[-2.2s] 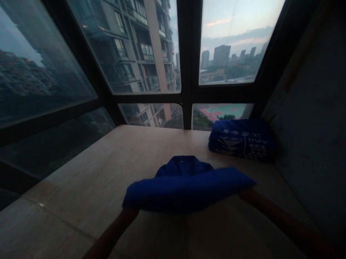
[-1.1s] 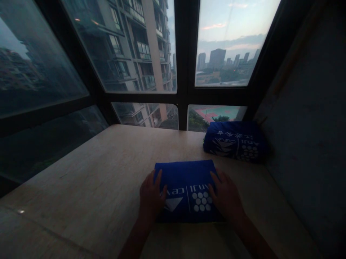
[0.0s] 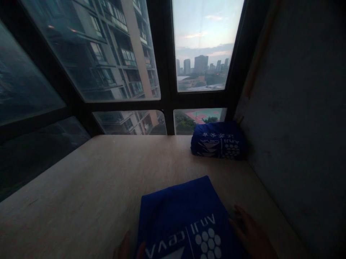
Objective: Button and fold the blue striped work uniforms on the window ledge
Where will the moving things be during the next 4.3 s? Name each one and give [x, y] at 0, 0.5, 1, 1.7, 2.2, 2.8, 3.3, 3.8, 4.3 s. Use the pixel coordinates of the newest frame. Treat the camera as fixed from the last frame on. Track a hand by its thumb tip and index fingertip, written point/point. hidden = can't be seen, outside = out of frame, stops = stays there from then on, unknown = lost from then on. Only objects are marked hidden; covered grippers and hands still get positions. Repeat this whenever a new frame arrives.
blue work uniform with neon stripes: [183, 224] [183, 222] [197, 192] [216, 131] [217, 132] [221, 134] stops
right hand: [230, 219]/[230, 207] [227, 223]/[223, 221] [238, 195]/[238, 191] [241, 130]/[241, 129] [241, 129]/[241, 130] [199, 189]/[197, 197] [187, 219]/[186, 225] stops

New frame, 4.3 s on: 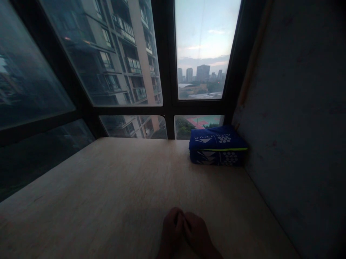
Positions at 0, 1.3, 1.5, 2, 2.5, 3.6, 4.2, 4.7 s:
left hand: [181, 215]/[183, 221] [181, 216]/[183, 221] [182, 216]/[183, 221] [181, 216]/[184, 221] [182, 216]/[184, 221] [182, 217]/[185, 221] [183, 222]/[187, 216] [181, 225]/[186, 222]
right hand: [184, 219]/[182, 225] [185, 221]/[183, 226] [185, 221]/[183, 227] [185, 221]/[182, 226] [185, 220]/[182, 226] [185, 220]/[184, 227] [212, 137]/[215, 134] [213, 138]/[216, 141]

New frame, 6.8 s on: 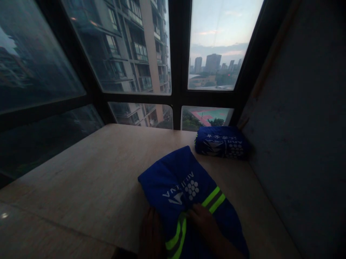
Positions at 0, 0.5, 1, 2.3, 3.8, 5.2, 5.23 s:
blue work uniform with neon stripes: [189, 201] [172, 193] [172, 180] [143, 176] [156, 180] stops
right hand: [190, 217]/[187, 217] [184, 147]/[178, 153] [205, 173]/[203, 170] [199, 122]/[199, 123] [165, 197]/[160, 191] [168, 194]/[165, 195] [168, 194]/[165, 195]

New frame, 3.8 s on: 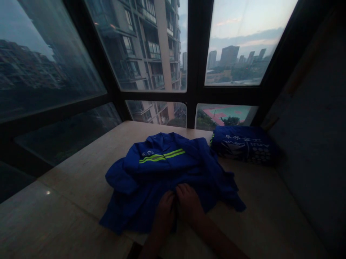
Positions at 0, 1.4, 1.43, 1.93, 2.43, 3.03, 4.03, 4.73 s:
left hand: [172, 203]/[177, 195] [175, 197]/[179, 195] [175, 197]/[179, 195] [174, 199]/[179, 197] [151, 212]/[160, 208] [175, 196]/[178, 187] [175, 192]/[181, 189] [172, 196]/[180, 194]
right hand: [180, 198]/[175, 190] [182, 195]/[179, 195] [182, 194]/[179, 195] [183, 194]/[179, 195] [206, 183]/[203, 180] [181, 190]/[176, 187] [185, 192]/[180, 190] [191, 180]/[188, 179]

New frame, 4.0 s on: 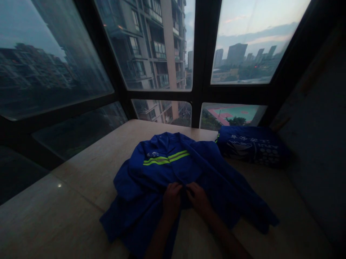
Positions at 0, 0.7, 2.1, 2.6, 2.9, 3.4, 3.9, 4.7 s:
blue work uniform with neon stripes: [176, 180] [175, 181] [176, 183] [177, 184] stops
left hand: [179, 190]/[184, 188] [176, 194]/[184, 192] [175, 181]/[179, 178] [176, 184]/[182, 180] [157, 185]/[163, 181] [171, 179]/[174, 173] [175, 176]/[178, 174] [163, 172]/[164, 169]
right hand: [188, 191]/[184, 188] [195, 178]/[192, 177] [182, 179]/[178, 176] [187, 173]/[183, 171] [201, 167]/[197, 166] [179, 175]/[175, 171] [181, 173]/[177, 175] [185, 168]/[182, 167]

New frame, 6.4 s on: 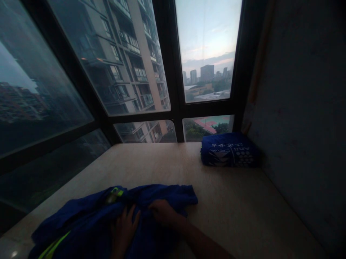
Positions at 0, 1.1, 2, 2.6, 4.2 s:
blue work uniform with neon stripes: [111, 223] [111, 220] [104, 210] stops
blue work uniform with neon stripes: [229, 146] [229, 146] [226, 145] [208, 184] [219, 208]
left hand: [137, 210]/[135, 204] [143, 230]/[133, 215] [135, 202]/[129, 194] [144, 197]/[141, 189] [188, 225]/[187, 212]

